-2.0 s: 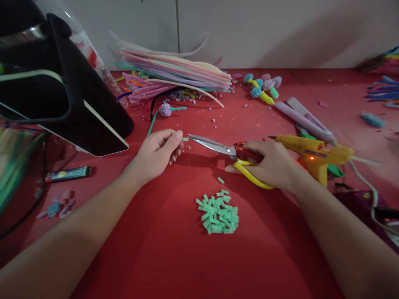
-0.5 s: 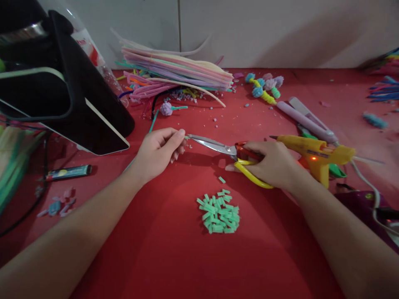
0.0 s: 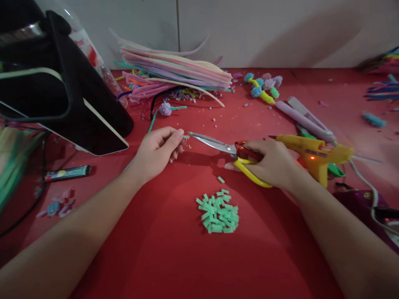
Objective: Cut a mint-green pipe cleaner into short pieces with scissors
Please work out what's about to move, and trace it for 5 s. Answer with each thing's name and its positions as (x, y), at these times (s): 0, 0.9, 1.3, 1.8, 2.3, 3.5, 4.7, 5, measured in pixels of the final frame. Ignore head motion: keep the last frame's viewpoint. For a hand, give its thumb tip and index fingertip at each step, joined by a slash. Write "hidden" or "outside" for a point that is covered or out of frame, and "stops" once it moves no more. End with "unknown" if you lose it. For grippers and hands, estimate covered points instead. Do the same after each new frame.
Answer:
short mint-green pipe cleaner piece: (186, 137) (186, 136) (186, 137) (168, 136) hidden hidden hidden hidden
short mint-green pipe cleaner piece: (221, 179) (221, 179) (221, 179) (221, 179) (221, 179) (184, 128) (184, 131) (185, 133)
left hand: (183, 132)/(183, 147) (183, 133)/(182, 146) (184, 133)/(183, 147) (163, 136)/(163, 143) (164, 141)/(165, 145) (185, 132)/(181, 129) (181, 128)/(181, 142) (182, 129)/(181, 147)

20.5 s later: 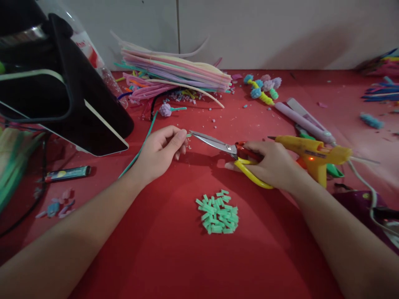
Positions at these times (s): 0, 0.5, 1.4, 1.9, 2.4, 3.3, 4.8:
short mint-green pipe cleaner piece: (188, 135) (189, 136) (165, 137) (152, 138) (152, 138) hidden hidden
short mint-green pipe cleaner piece: (199, 203) (199, 203) (199, 203) (200, 203) (201, 193) (188, 134) (188, 134)
left hand: (188, 132)/(185, 147) (188, 132)/(185, 146) (154, 139)/(150, 142) (193, 199)/(194, 202) (195, 186)/(194, 194) (186, 133)/(185, 145) (186, 132)/(183, 143)

